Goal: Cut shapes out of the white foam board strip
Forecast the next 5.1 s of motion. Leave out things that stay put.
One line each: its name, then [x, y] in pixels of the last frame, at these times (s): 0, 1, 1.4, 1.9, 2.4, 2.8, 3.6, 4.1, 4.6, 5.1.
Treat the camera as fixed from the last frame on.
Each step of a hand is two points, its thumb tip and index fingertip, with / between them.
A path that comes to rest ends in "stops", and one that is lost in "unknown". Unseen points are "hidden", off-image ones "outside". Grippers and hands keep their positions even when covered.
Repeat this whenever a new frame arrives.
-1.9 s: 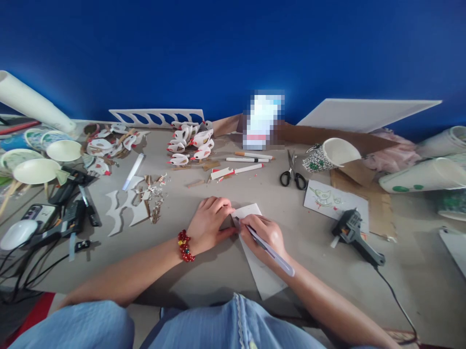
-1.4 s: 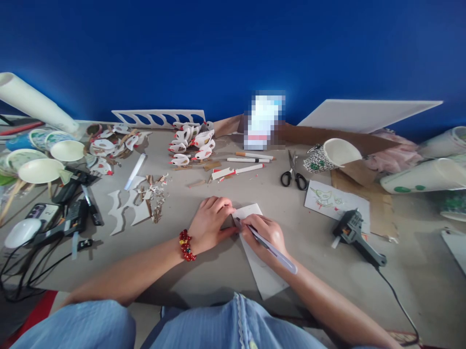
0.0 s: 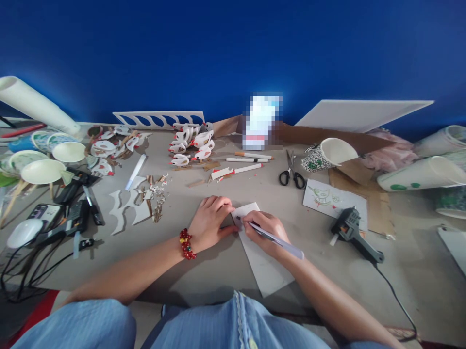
white foam board strip: [261, 250] [262, 250] [263, 250] [262, 250] [263, 251] [248, 247] [246, 248] [249, 250] [251, 259] [249, 260]
lavender pen-style craft knife: [274, 239] [274, 240] [274, 240] [275, 239] [279, 239] [278, 228] [274, 232] [269, 238] [271, 248] [270, 253]
left hand: [238, 227]/[235, 213] [243, 232]/[240, 211] [242, 231]/[240, 212] [242, 230]/[239, 212] [243, 231]/[239, 212] [234, 223]/[238, 205] [238, 231]/[238, 203] [237, 232]/[232, 208] [230, 214]/[228, 214] [232, 215]/[228, 215]
right hand: [247, 224]/[245, 228] [246, 226]/[244, 230] [246, 226]/[245, 230] [247, 228]/[247, 232] [250, 228]/[249, 230] [252, 218]/[252, 215] [246, 221]/[245, 222] [243, 225]/[242, 226] [245, 234]/[244, 235] [244, 237]/[242, 238]

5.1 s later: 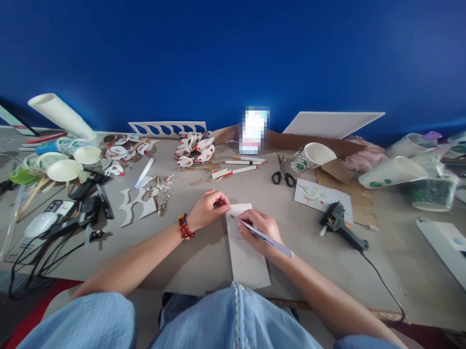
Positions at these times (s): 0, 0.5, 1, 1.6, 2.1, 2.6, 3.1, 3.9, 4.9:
white foam board strip: [247, 246] [248, 246] [248, 247] [247, 248] [247, 248] [251, 240] [237, 237] [236, 237] [233, 236]
left hand: [231, 206]/[228, 207] [231, 206]/[227, 208] [231, 206]/[227, 208] [233, 208]/[232, 207] [234, 209]/[232, 207] [239, 217]/[230, 222] [233, 210]/[227, 219] [232, 211]/[223, 219] [237, 211]/[233, 220]
right hand: [241, 224]/[240, 225] [241, 223]/[240, 224] [241, 223]/[239, 224] [240, 224]/[237, 227] [239, 223]/[236, 226] [247, 214]/[245, 217] [248, 218]/[246, 217] stops

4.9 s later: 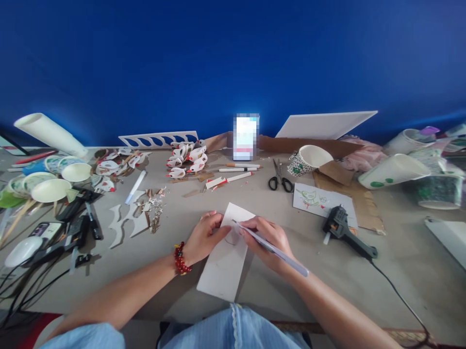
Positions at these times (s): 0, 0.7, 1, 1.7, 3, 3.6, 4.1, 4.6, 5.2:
lavender pen-style craft knife: [270, 248] [270, 246] [270, 247] [269, 247] [272, 245] [279, 244] [276, 245] stops

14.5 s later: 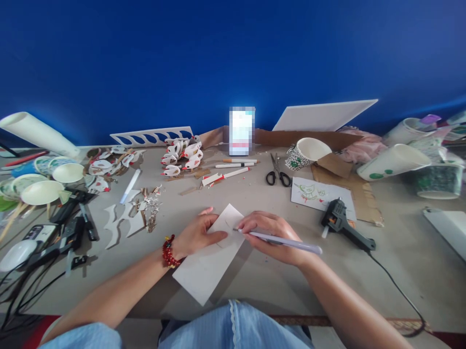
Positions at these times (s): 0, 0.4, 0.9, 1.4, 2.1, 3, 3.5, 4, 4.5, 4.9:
white foam board strip: [213, 254] [213, 254] [213, 254] [212, 255] [213, 255] [210, 256] [210, 256] [210, 257] [221, 246] [226, 235]
lavender pen-style craft knife: [279, 240] [279, 241] [279, 242] [277, 242] [272, 247] [280, 241] [278, 245] [273, 246] [297, 231] [301, 221]
left hand: [230, 233]/[226, 235] [230, 234]/[226, 235] [230, 234]/[226, 235] [230, 234]/[225, 235] [230, 235]/[227, 235] [230, 235]/[225, 236] [230, 235]/[227, 236] [231, 236]/[227, 238] [230, 228]/[228, 223] [225, 219]/[221, 208]
right hand: [248, 236]/[245, 236] [248, 236]/[244, 236] [248, 237]/[244, 237] [247, 236]/[244, 236] [243, 236]/[240, 239] [249, 238]/[245, 237] [246, 239]/[243, 240] [243, 240]/[241, 243] [262, 217]/[258, 216] [280, 201]/[259, 200]

